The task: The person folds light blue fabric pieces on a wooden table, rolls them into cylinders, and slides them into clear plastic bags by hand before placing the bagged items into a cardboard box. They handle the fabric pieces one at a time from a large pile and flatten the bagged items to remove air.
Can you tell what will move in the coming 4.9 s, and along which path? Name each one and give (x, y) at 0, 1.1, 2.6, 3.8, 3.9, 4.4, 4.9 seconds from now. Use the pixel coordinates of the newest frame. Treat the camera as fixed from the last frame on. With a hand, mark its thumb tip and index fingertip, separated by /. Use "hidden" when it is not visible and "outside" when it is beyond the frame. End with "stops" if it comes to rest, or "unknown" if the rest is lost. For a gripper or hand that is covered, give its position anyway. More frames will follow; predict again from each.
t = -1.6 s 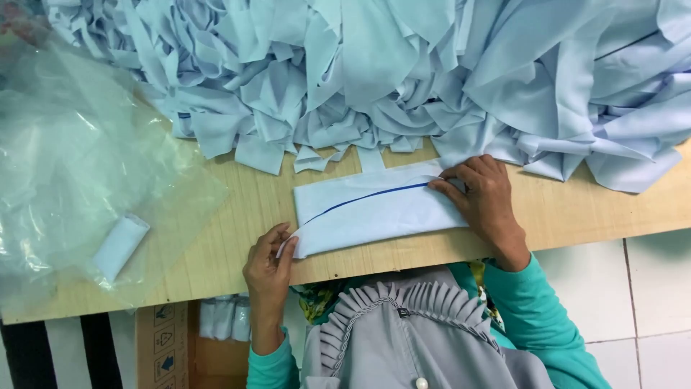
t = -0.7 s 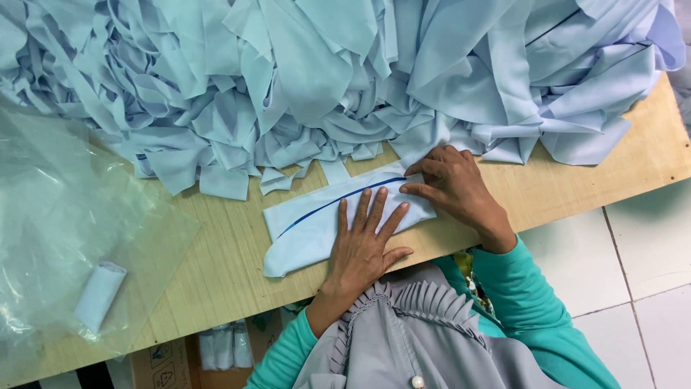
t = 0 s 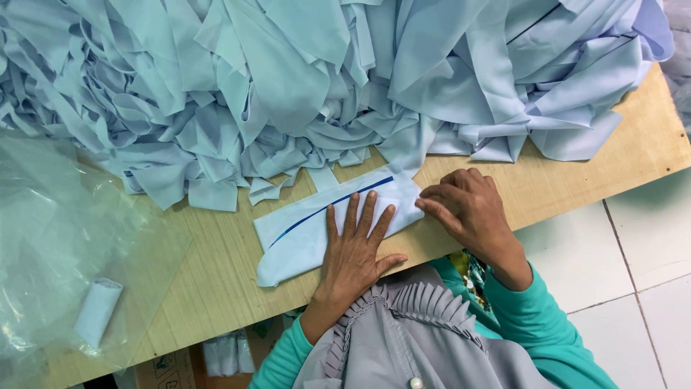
left hand: (409, 258)/(395, 206) (410, 255)/(391, 202) (263, 292)/(253, 287) (273, 268)/(265, 270) (271, 272)/(266, 267) (260, 269)/(249, 255) (268, 267)/(269, 253)
right hand: (419, 202)/(424, 195) (404, 232)/(397, 227) (403, 207)/(389, 180) (398, 208)/(386, 180) stops

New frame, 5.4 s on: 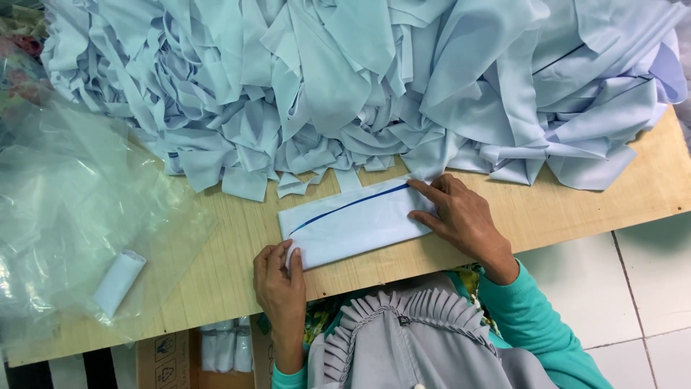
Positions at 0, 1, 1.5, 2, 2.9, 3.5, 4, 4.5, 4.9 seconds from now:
left hand: (296, 253)/(289, 243) (415, 238)/(410, 222) (422, 239)/(411, 222) (414, 233)/(410, 225) (414, 256)/(410, 251) (310, 252)/(292, 257) (310, 249)/(290, 244) (307, 253)/(287, 248) (300, 253)/(295, 251)
right hand: (412, 216)/(412, 180) (431, 197)/(422, 183) (451, 210)/(442, 196) (462, 212)/(453, 205) (400, 221)/(388, 215) (399, 225)/(390, 218) stops

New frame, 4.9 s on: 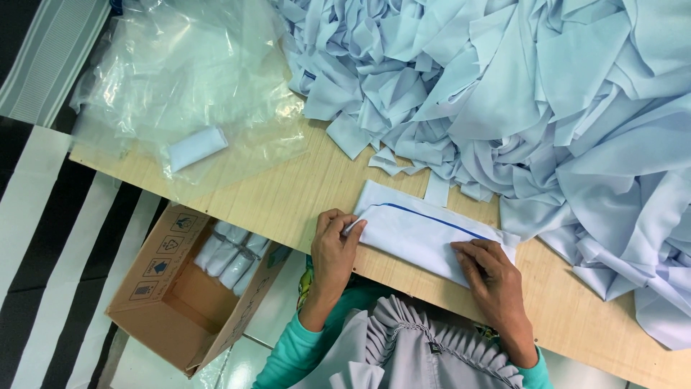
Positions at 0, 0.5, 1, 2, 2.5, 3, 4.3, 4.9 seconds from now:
light blue fabric piece with dark blue stripe: (430, 231) (429, 232) (429, 232) (435, 234) (435, 238) (436, 237) (448, 241) (447, 241)
left hand: (362, 224)/(356, 220) (359, 222)/(360, 218) (374, 233)/(364, 215) (370, 229)/(367, 208) (368, 218)/(365, 214) (365, 221)/(374, 221) (386, 248)/(398, 217) (395, 247)/(397, 244)

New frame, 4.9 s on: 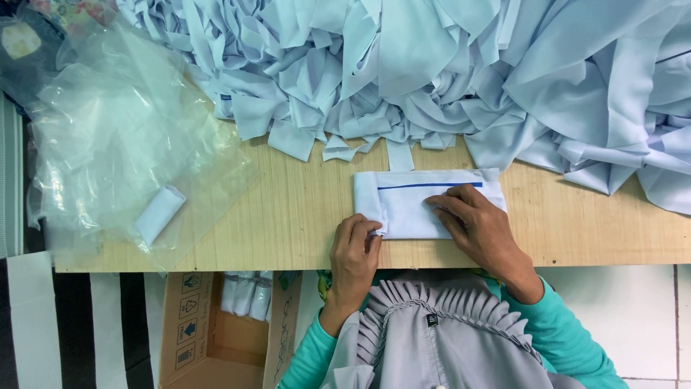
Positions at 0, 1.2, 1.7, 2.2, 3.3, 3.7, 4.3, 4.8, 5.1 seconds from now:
light blue fabric piece with dark blue stripe: (425, 204) (430, 204) (442, 205) (442, 205) (446, 208) (433, 224) (434, 221) (430, 226) (429, 224)
left hand: (378, 232)/(378, 228) (383, 227)/(384, 210) (391, 222)/(402, 201) (399, 229)/(406, 203) (406, 235)/(420, 224) (415, 261)/(422, 263) (434, 266)/(431, 253) (416, 246)/(421, 234) (416, 239)/(420, 229)
right hand: (440, 211)/(432, 202) (441, 212)/(433, 206) (442, 213)/(434, 206) (443, 213)/(435, 207) (454, 238)/(448, 230) (460, 246)/(438, 235) (439, 274)/(441, 254) (453, 258)/(450, 242) (453, 253)/(453, 236)

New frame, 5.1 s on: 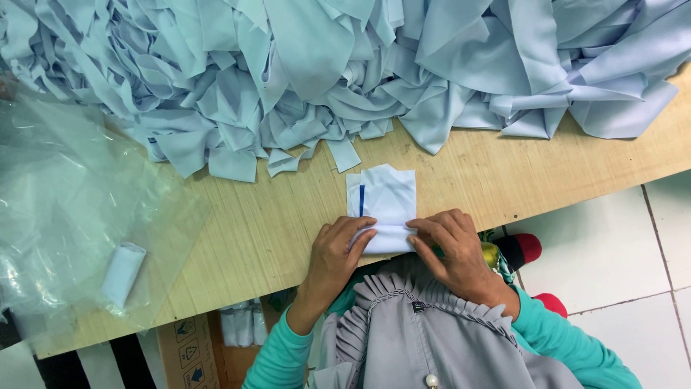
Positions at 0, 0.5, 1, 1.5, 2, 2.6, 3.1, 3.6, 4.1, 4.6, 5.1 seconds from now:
light blue fabric piece with dark blue stripe: (382, 214) (383, 212) (383, 211) (381, 206) (380, 201) (381, 197) (378, 185) (373, 175) (371, 189) (316, 217) (270, 266)
left hand: (374, 232)/(375, 221) (396, 256)/(390, 233) (390, 258)/(385, 228) (375, 241)/(369, 211) (361, 207)/(358, 196) (381, 226)/(375, 204) (365, 197)/(364, 181) (334, 177)/(329, 168) (373, 209)/(375, 200) (341, 224)/(331, 210) (273, 268)/(283, 281)
right hand: (412, 235)/(408, 219) (402, 244)/(405, 225) (410, 242)/(405, 225) (409, 223)/(404, 207) (405, 203)/(404, 196) (396, 219)/(399, 191) (402, 194)/(399, 176) (398, 163)/(403, 158) (399, 184)/(402, 181) (344, 218)/(348, 221) (264, 280)/(265, 235)

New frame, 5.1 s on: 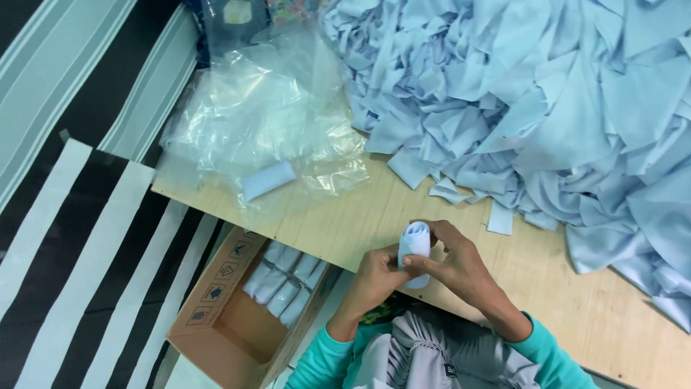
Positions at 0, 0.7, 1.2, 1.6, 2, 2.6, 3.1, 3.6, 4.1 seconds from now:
light blue fabric piece with dark blue stripe: (415, 253) (357, 229) (369, 211) (386, 223) (414, 220) (460, 241) (430, 239) (413, 229) (401, 233)
clear plastic bag holding a fabric roll: (281, 184) (281, 184) (281, 184) (281, 184) (288, 190) (333, 206) (332, 207) (348, 210) (362, 215)
left hand: (427, 256)/(420, 271) (356, 245)/(358, 241) (364, 220)/(362, 208) (380, 225)/(378, 221) (358, 198)/(348, 185) (386, 224)/(384, 224) (374, 219)/(378, 218) (403, 226)/(403, 220) (351, 224)/(345, 195)
right hand: (401, 259)/(416, 229) (355, 224)/(357, 181) (367, 211)/(364, 196) (385, 221)/(380, 211) (411, 221)/(406, 210) (457, 242)/(450, 234) (424, 232)/(418, 229) (412, 225)/(412, 220) (396, 228)/(398, 223)

